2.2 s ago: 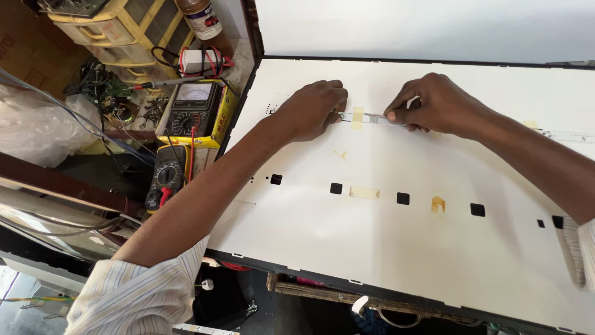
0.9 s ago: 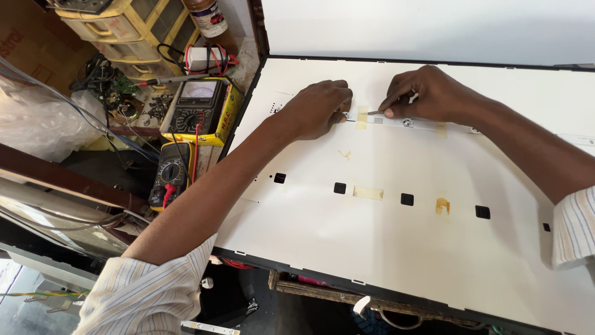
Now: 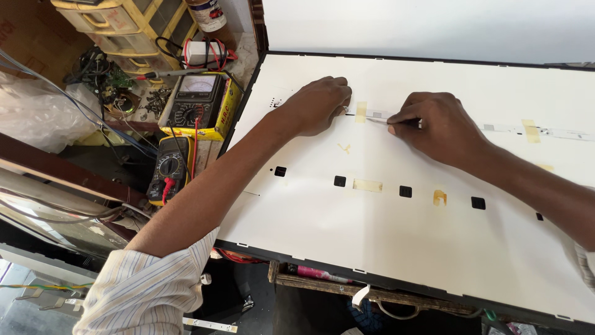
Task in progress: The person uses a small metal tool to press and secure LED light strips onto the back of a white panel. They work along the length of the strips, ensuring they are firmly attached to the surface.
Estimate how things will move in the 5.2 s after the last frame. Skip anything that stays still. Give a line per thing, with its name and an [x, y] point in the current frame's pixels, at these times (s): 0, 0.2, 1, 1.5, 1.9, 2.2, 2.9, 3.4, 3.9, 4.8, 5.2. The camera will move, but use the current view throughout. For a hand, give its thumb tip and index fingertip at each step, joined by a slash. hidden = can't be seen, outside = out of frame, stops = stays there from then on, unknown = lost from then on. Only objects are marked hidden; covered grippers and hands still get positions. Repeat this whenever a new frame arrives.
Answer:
metal tweezers: [392, 121] [392, 121] [378, 127] [391, 122] [388, 125] [371, 107] [286, 94] stops
left hand: [342, 110]/[339, 108] [342, 111]/[339, 109] [341, 110]/[338, 109] [339, 109]/[338, 108] [339, 107]/[338, 106] [285, 93]/[293, 89] [269, 103]/[268, 98] [285, 108]/[269, 91] [284, 108]/[271, 92] [268, 107]/[271, 97] [270, 108]/[267, 100]
right hand: [393, 129]/[391, 124] [391, 129]/[389, 125] [375, 133]/[373, 128] [392, 126]/[392, 124] [391, 131]/[392, 130] [368, 125]/[372, 110] [282, 109]/[290, 105] [284, 114]/[286, 105] [285, 112]/[286, 97] [286, 112]/[293, 106] [285, 112]/[292, 106]

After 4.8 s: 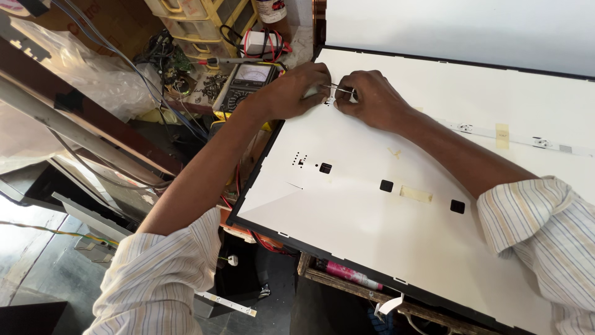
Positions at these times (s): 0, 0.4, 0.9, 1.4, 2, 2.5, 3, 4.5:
left hand: [323, 100]/[327, 91] [323, 101]/[322, 93] [321, 105]/[322, 93] [321, 108]/[323, 93] [323, 110]/[320, 97] [319, 111]/[324, 94] [321, 108]/[322, 97] [317, 111]/[314, 99]

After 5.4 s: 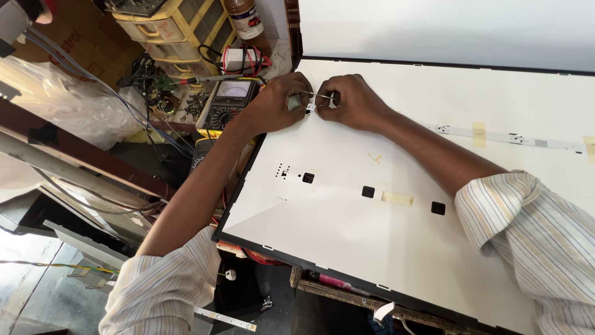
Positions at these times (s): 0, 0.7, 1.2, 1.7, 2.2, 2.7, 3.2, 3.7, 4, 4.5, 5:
metal tweezers: [323, 96] [394, 73] [560, 153] [533, 149] [526, 148] [525, 142] [524, 143] [548, 131] [526, 131] [521, 131] [519, 127]
left hand: [303, 110]/[304, 104] [333, 119]/[347, 102] [386, 124]/[396, 111] [455, 136]/[458, 124] [440, 126]/[455, 120] [453, 125]/[451, 123] stops
right hand: [319, 113]/[324, 110] [391, 83]/[405, 97] [551, 173]/[556, 153] [536, 159]/[533, 146] [527, 160]/[521, 145] [525, 149]/[525, 140] [521, 150]/[517, 141] [544, 139]/[544, 126] [529, 134]/[527, 130] [525, 139]/[526, 129] [516, 132]/[511, 125]

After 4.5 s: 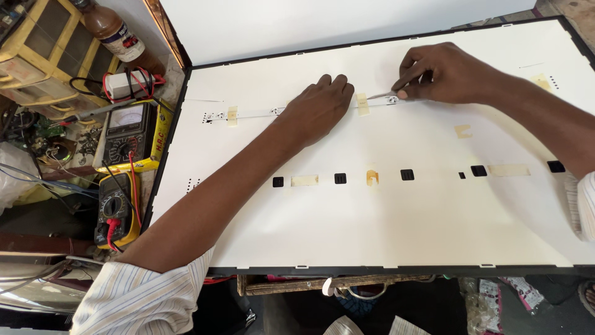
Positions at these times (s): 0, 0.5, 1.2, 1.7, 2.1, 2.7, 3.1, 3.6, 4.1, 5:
metal tweezers: [396, 92] [392, 89] [453, 74] [492, 93] [492, 93] [507, 72] [485, 75] [482, 76] [480, 75] [494, 47]
left hand: [337, 104]/[336, 102] [338, 102]/[335, 101] [332, 104]/[340, 95] [320, 107]/[331, 100] [321, 107]/[332, 99] [320, 107]/[330, 100] [319, 106]/[328, 101] [321, 105]/[329, 98] [320, 106]/[331, 98] [329, 101]/[330, 100]
right hand: [400, 99]/[400, 88] [391, 95]/[386, 89] [461, 80]/[460, 76] [497, 102]/[497, 95] [490, 103]/[482, 94] [513, 76]/[509, 66] [491, 78]/[486, 72] [482, 81]/[478, 73] [480, 78]/[479, 72] [517, 41]/[507, 30]

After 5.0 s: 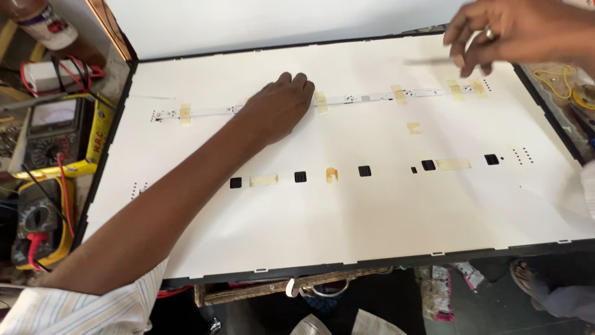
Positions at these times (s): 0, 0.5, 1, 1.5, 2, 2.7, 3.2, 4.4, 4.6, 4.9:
metal tweezers: [441, 61] [377, 56] [354, 83] [362, 88] hidden hidden hidden [440, 75] stops
right hand: [459, 57]/[451, 48] [345, 34]/[350, 43] [320, 63]/[336, 60] [313, 80]/[315, 66] [329, 86]/[322, 82] [332, 79]/[322, 78] unknown

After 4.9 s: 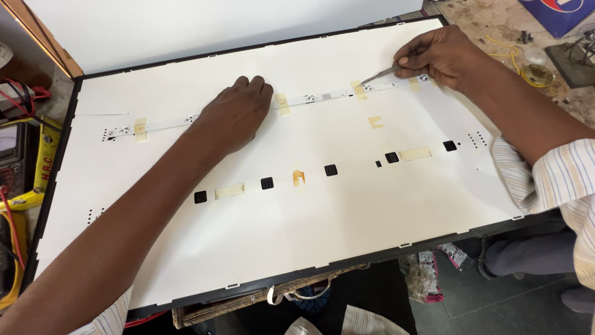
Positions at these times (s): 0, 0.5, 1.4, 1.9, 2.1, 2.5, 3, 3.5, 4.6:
metal tweezers: [390, 71] [390, 69] [391, 63] [393, 60] [394, 49] [394, 32] [364, 72] [365, 65] [496, 74]
right hand: [404, 61]/[401, 56] [402, 60]/[401, 55] [398, 60]/[398, 53] [402, 55]/[401, 45] [403, 38]/[406, 27] [406, 2]/[407, 7] [361, 83]/[353, 76] [363, 82]/[363, 81] [510, 38]/[489, 55]

